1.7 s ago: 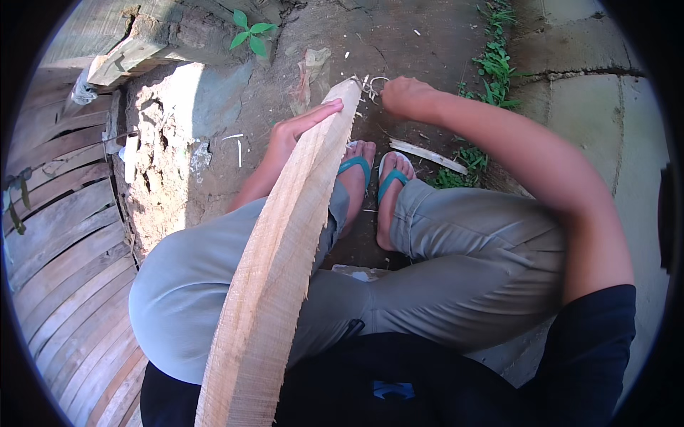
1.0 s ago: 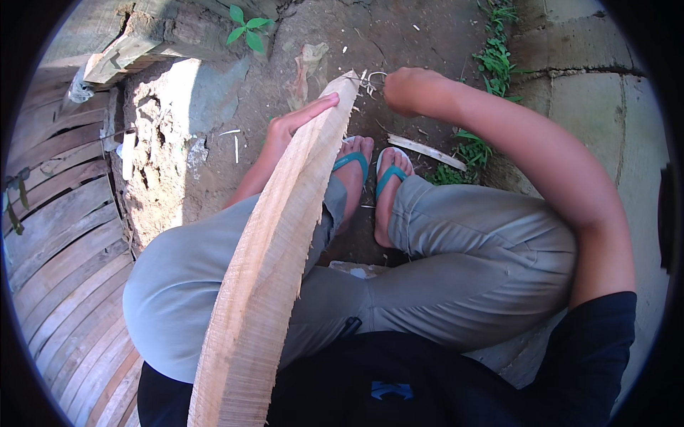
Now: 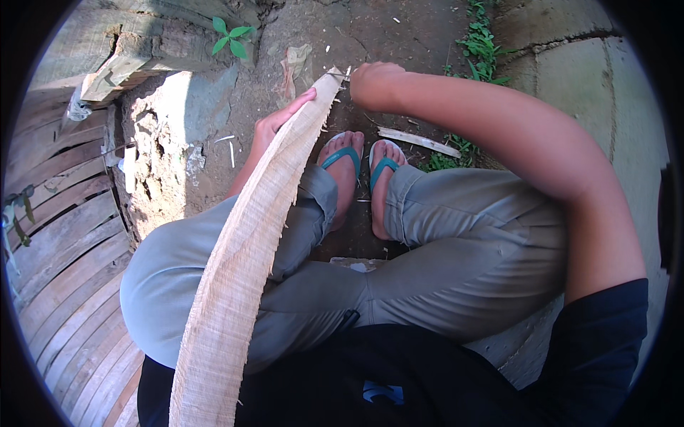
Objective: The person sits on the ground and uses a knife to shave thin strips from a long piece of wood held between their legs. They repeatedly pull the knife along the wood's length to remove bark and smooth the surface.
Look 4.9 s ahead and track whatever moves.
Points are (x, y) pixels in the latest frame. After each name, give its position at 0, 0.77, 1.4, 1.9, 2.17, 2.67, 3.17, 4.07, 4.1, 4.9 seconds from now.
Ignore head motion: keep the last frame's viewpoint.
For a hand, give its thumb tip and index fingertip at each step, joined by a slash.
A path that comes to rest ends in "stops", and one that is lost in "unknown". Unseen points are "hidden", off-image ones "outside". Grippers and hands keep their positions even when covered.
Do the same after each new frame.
long tapered piece of wood: (243, 246) (248, 248) (240, 251) (257, 242) (256, 243) (245, 244) (230, 252) (239, 239) (239, 239) (228, 243)
small knife: (343, 77) (341, 75) (338, 77) (354, 80) (358, 77) (351, 79) (339, 79) (346, 75) (347, 75) (338, 75)
right hand: (367, 94)/(367, 88) (361, 95)/(361, 84) (355, 91)/(359, 85) (366, 81)/(380, 83) (371, 84)/(390, 85) (379, 94)/(378, 89) (363, 90)/(365, 85) (362, 73)/(385, 87) (361, 75)/(385, 88) (370, 99)/(366, 95)

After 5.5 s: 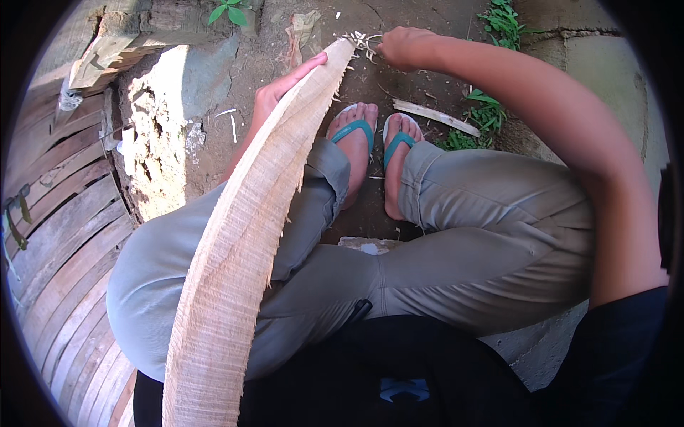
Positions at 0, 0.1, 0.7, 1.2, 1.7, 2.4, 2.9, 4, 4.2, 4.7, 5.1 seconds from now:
long tapered piece of wood: (243, 226) (250, 231) (253, 231) (252, 228) (270, 232) (266, 234) (268, 234) (252, 238) (249, 233) (243, 234) (231, 239)
small knife: (367, 47) (360, 41) (365, 45) (370, 41) (359, 31) (355, 37) (353, 38) (349, 41) (354, 41) (354, 41) (345, 39)
right hand: (393, 55)/(394, 52) (389, 50)/(391, 47) (396, 61)/(397, 59) (388, 47)/(401, 47) (376, 20)/(409, 20) (378, 37)/(389, 34) (376, 38)/(380, 35) (384, 47)/(386, 44) (389, 50)/(388, 46) (385, 52)/(383, 49) (370, 52)/(368, 48)

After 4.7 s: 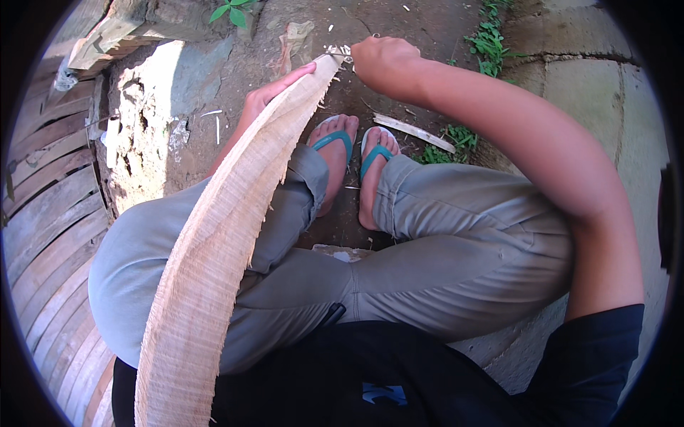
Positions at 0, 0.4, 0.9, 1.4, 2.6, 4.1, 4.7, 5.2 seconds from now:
long tapered piece of wood: (220, 235) (208, 240) (248, 228) (236, 230) (256, 225) (274, 227) (251, 219) (231, 225)
small knife: (343, 54) (334, 52) (353, 55) (347, 59) (357, 54) (361, 53) (343, 50) (340, 54)
left hand: (298, 96)/(310, 63) (295, 100)/(301, 69) (307, 108)/(313, 72) (303, 99)/(312, 67) (305, 111)/(306, 70) (313, 106)/(316, 68) (303, 108)/(310, 69) (296, 100)/(305, 65)
right hand: (372, 68)/(370, 64) (357, 67)/(355, 62) (367, 58)/(388, 60) (375, 80)/(378, 77) (391, 58)/(393, 57) (382, 62)/(385, 58) (377, 65)/(378, 61) (366, 76)/(369, 71)

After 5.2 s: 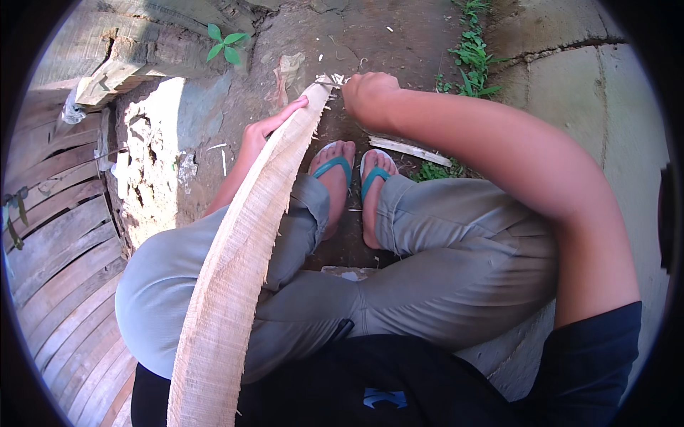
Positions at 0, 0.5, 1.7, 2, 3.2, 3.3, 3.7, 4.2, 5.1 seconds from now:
long tapered piece of wood: (243, 248) (250, 242) (254, 247) (259, 246) (259, 247) (260, 246) (255, 245) (245, 248) (251, 246)
small knife: (335, 84) (347, 82) (339, 79) (339, 78) (348, 72) (349, 70) (337, 83) (325, 86) (332, 85)
right hand: (360, 103)/(362, 97) (364, 80)/(384, 91) (357, 85)/(368, 84) (355, 79)/(368, 80) (359, 70)/(380, 72) (361, 68)/(383, 69) (368, 81)/(381, 83) (361, 105)/(359, 97) (371, 101)/(372, 100)

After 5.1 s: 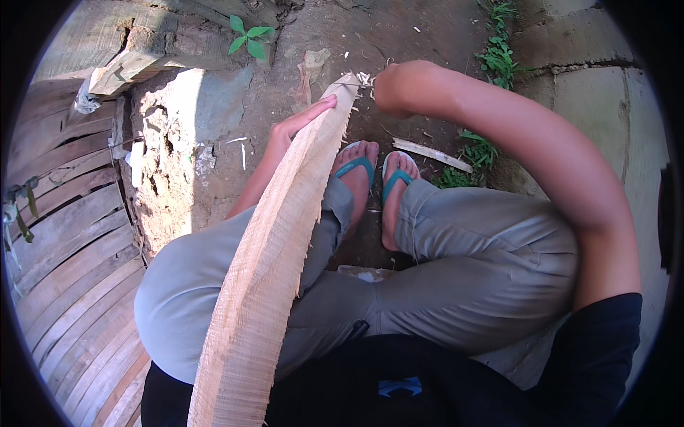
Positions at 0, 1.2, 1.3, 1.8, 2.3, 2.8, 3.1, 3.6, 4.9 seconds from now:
long tapered piece of wood: (273, 246) (262, 242) (259, 242) (269, 241) (262, 242) (241, 242) (237, 241) (262, 243) (318, 245)
small knife: (361, 85) (361, 87) (357, 86) (367, 85) (362, 86) (354, 86) (355, 85) (363, 81) (374, 55)
left hand: (327, 132)/(331, 101) (319, 130)/(329, 97) (320, 128)/(329, 95) (324, 135)/(330, 100) (319, 124)/(331, 96) (318, 133)/(322, 100) (324, 134)/(325, 97) (328, 134)/(333, 101) (303, 104)/(291, 101)
right hand: (401, 105)/(401, 103) (393, 111)/(392, 105) (388, 111)/(388, 103) (395, 101)/(398, 100) (397, 107)/(397, 104) (376, 106)/(378, 100) (377, 101)/(376, 96) (381, 90)/(382, 86) (400, 63)/(419, 62)

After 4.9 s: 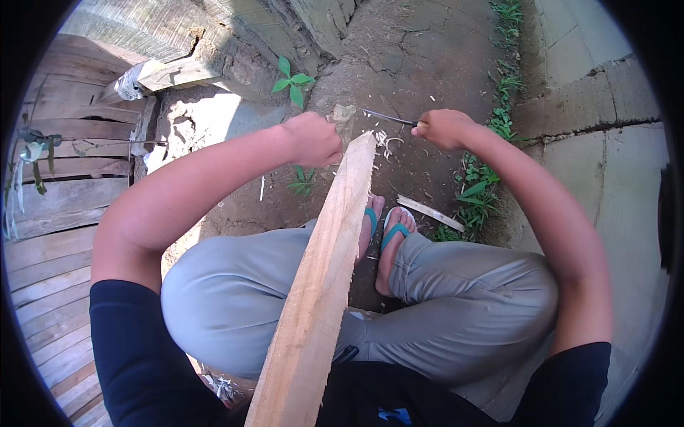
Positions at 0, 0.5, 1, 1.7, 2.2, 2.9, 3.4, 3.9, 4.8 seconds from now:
long tapered piece of wood: (323, 275) (306, 266) (307, 268) (310, 271) (310, 276) (307, 277) (301, 270) (301, 271) (304, 282)
small knife: (398, 120) (393, 135) (389, 141) (392, 141) (392, 143) (389, 146) (393, 147) (395, 145) (387, 141)
left hand: (333, 152)/(323, 146) (341, 187)/(372, 151) (362, 198)/(373, 175) (362, 191)/(369, 174) (361, 190)/(369, 173) (362, 190)/(369, 172) (362, 190)/(368, 174) (363, 189)/(369, 173) (365, 198)/(375, 173)
right hand: (418, 130)/(433, 132) (410, 150)/(421, 150) (403, 145)/(417, 149) (415, 152)/(419, 152) (416, 151)/(423, 152) (407, 155)/(415, 157) (409, 155)/(420, 155) (410, 152)/(420, 153) (410, 154)/(409, 151)

